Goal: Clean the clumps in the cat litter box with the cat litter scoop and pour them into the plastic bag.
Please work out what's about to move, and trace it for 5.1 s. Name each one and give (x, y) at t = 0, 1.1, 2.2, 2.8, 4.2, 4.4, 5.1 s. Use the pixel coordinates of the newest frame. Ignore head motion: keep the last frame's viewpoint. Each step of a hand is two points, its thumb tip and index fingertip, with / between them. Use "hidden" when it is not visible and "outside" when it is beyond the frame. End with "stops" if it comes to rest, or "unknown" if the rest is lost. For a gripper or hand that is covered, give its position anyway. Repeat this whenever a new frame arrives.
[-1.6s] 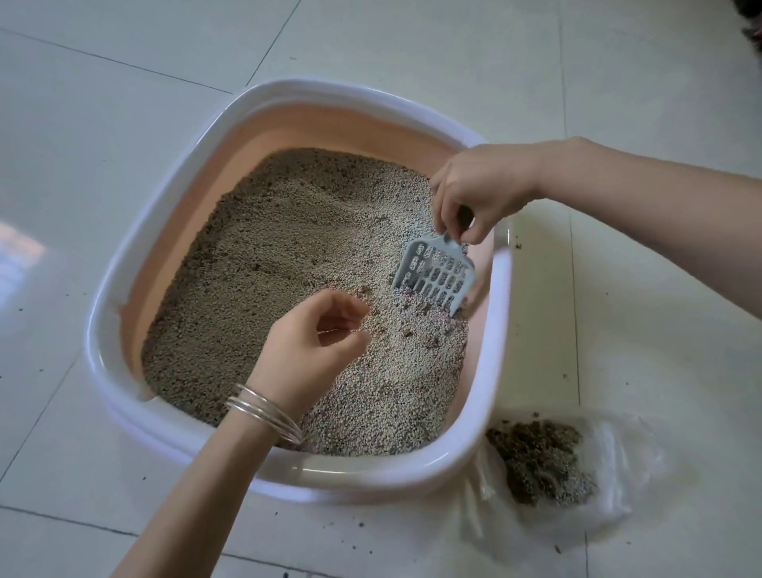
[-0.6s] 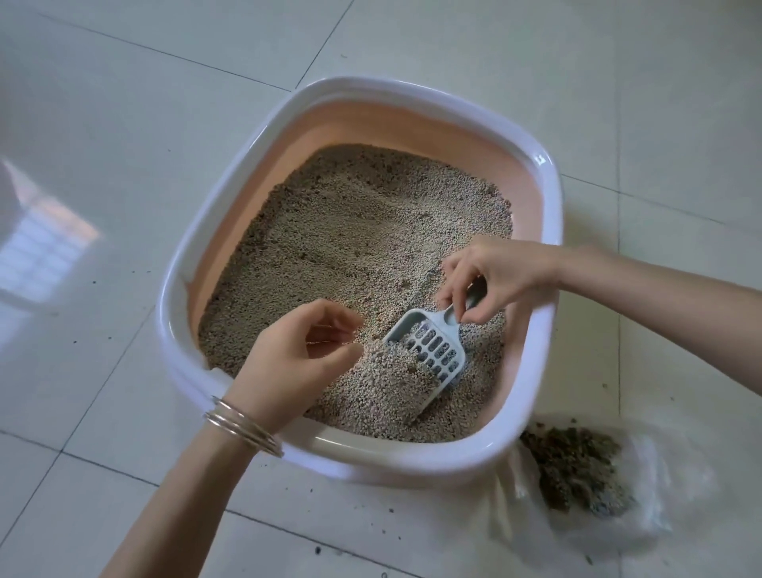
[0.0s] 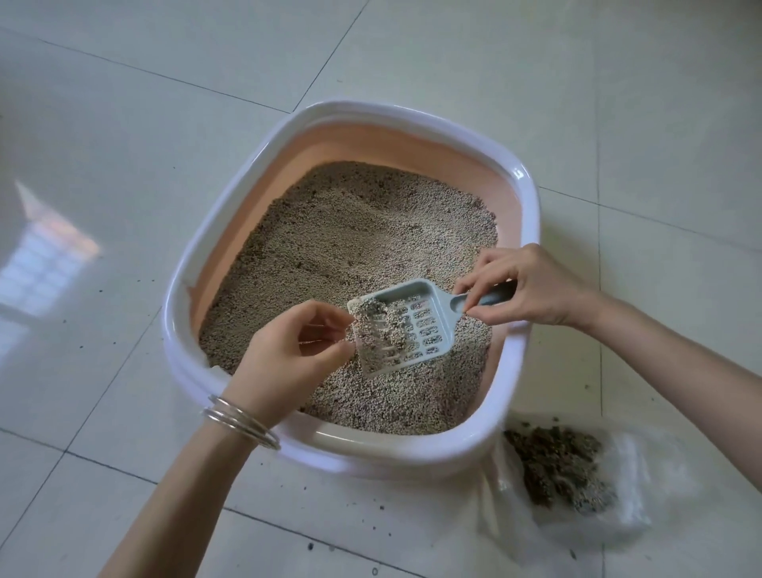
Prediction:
light blue slotted litter scoop: (414, 322) (451, 339) (482, 361) (638, 481) (651, 495) (657, 499) (681, 499)
left hand: (353, 345)/(356, 322) (383, 354)/(386, 332) (406, 369)/(413, 348) (598, 479)/(625, 473) (562, 487)/(578, 473) (561, 485)/(577, 468) (566, 483)/(583, 466)
right hand: (472, 317)/(459, 305) (519, 349)/(514, 338) (550, 388)/(548, 376) (713, 537)/(713, 524) (733, 535)/(730, 547) (746, 543)/(746, 566) outside

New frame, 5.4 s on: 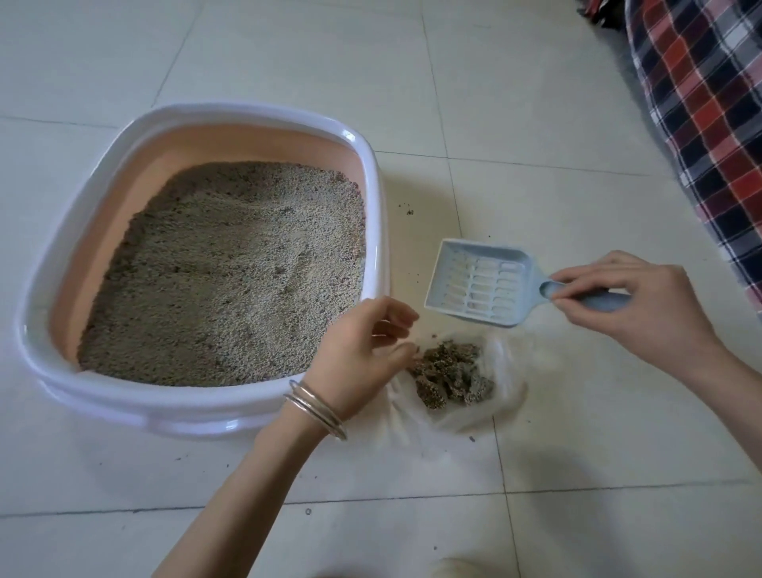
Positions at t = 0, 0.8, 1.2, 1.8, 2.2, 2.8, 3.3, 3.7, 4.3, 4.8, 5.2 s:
light blue slotted litter scoop: (491, 284) (289, 261) (272, 260) (274, 250) (292, 263) (301, 272) (419, 288) (502, 359) (501, 351) (434, 275) (4, 330)
left hand: (413, 342)/(420, 321) (236, 284)/(232, 263) (230, 294)/(224, 273) (224, 296)/(219, 275) (236, 295)/(232, 275) (240, 304)/(240, 285) (330, 305)/(336, 287) (438, 363)/(445, 345) (427, 375)/(435, 359) (391, 336)/(400, 318) (29, 413)/(5, 387)
right hand: (560, 309)/(554, 294) (327, 256)/(324, 259) (312, 258)/(308, 260) (333, 266)/(325, 260) (354, 278)/(344, 270) (365, 284)/(355, 278) (483, 320)/(482, 305) (555, 380)/(550, 381) (553, 366)/(546, 369) (499, 300)/(495, 300) (157, 330)/(145, 313)

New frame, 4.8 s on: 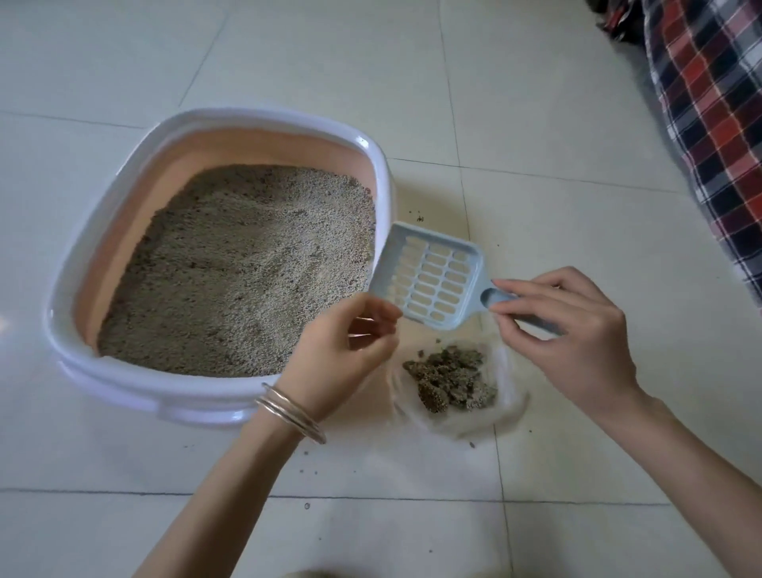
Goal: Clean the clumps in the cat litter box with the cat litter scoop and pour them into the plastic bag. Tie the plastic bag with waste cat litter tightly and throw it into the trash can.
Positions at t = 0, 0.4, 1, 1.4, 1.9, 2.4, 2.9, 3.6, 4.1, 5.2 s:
light blue slotted litter scoop: (437, 279) (107, 291) outside (34, 345) (90, 416) stops
translucent plastic bag of waste litter: (455, 384) (455, 384) (455, 384) (455, 384) (455, 384) (455, 384) (459, 384) (482, 368) (476, 364) (461, 351)
left hand: (394, 337)/(403, 319) (54, 389)/(36, 363) outside (3, 431)/(16, 393) (37, 335)/(20, 301) (455, 357)/(463, 327) (420, 406)/(433, 366) (434, 306)/(471, 291) (477, 308)/(500, 279) (446, 285)/(421, 274)
right hand: (502, 306)/(497, 306) (173, 319)/(163, 302) outside (50, 398)/(52, 383) (81, 360)/(61, 306) (512, 345)/(519, 314) (508, 362)/(509, 340) (583, 299)/(584, 284) (549, 313)/(559, 305) (546, 283)/(545, 263)

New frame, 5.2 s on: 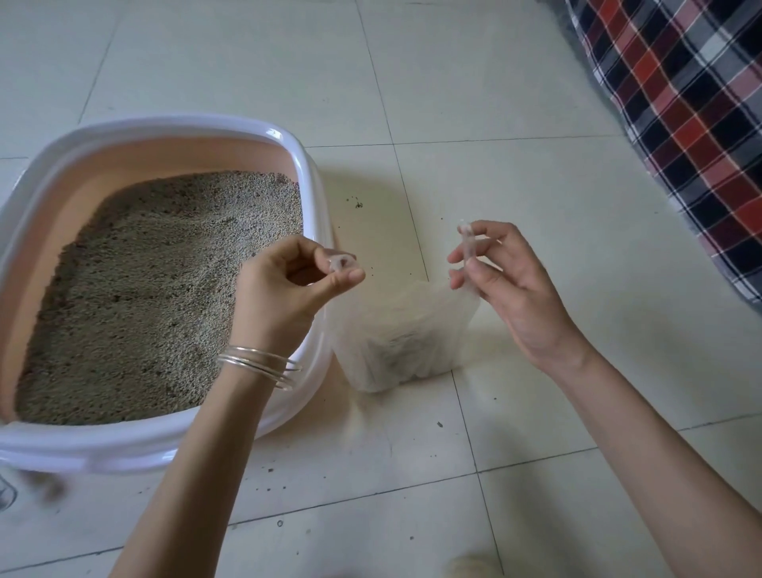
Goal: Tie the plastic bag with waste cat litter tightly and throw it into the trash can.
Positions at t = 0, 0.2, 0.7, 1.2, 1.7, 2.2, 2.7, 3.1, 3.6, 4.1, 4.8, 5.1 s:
translucent plastic bag of waste litter: (399, 340) (398, 346) (399, 359) (398, 362) (404, 352) (404, 356) (404, 346) (403, 349) (413, 347) (426, 305) hidden hidden
left hand: (364, 278)/(334, 271) (359, 272)/(328, 268) (393, 279)/(389, 260) (400, 288)/(392, 292) (414, 306)/(401, 301) (386, 295)/(400, 284) (388, 284)/(391, 279) (328, 305)/(325, 294) (359, 285)/(348, 276) (453, 246)/(431, 225) unknown
right hand: (465, 257)/(460, 236) (462, 273)/(456, 249) (409, 287)/(435, 285) (401, 309)/(401, 303) (422, 285)/(423, 297) (413, 298)/(420, 307) (425, 285)/(440, 281) (487, 308)/(491, 303) (494, 298)/(489, 300) (455, 260)/(458, 250) unknown

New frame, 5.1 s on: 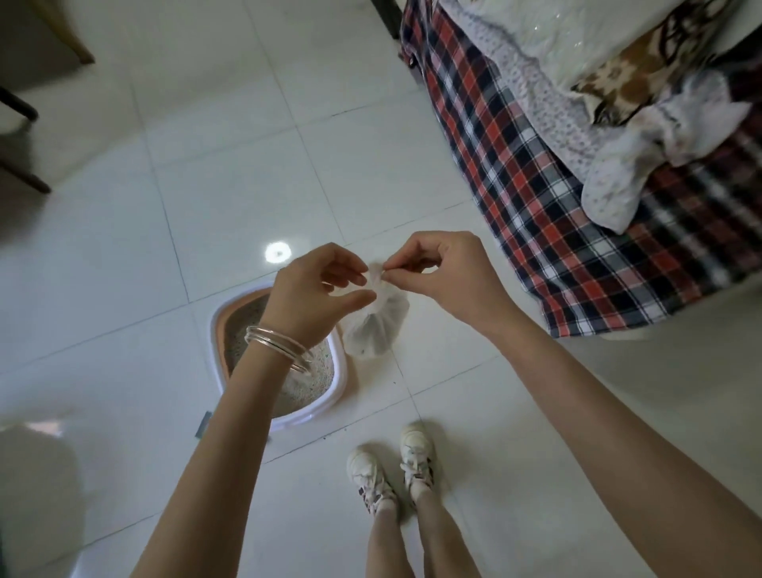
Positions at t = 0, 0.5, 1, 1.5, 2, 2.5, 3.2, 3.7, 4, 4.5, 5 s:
translucent plastic bag of waste litter: (376, 319) (501, 319) outside outside outside outside outside outside outside outside outside
left hand: (374, 293)/(366, 271) (600, 277)/(604, 228) outside unknown
right hand: (384, 280)/(386, 270) (668, 252)/(682, 221) unknown

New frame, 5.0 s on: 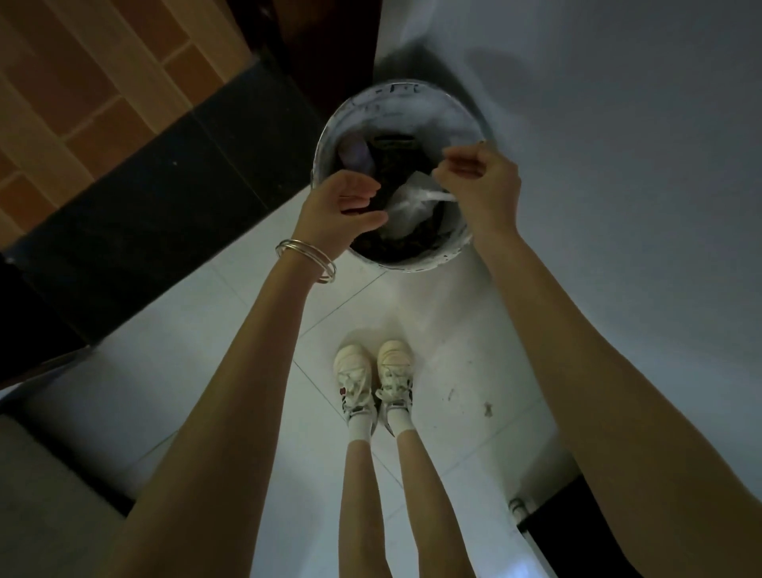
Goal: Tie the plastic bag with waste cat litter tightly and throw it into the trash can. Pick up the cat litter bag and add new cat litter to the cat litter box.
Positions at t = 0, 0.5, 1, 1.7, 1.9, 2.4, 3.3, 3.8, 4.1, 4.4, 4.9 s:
left hand: (384, 218)/(376, 189) (436, 164)/(424, 101) unknown
right hand: (436, 173)/(440, 157) (515, 160)/(536, 104) unknown

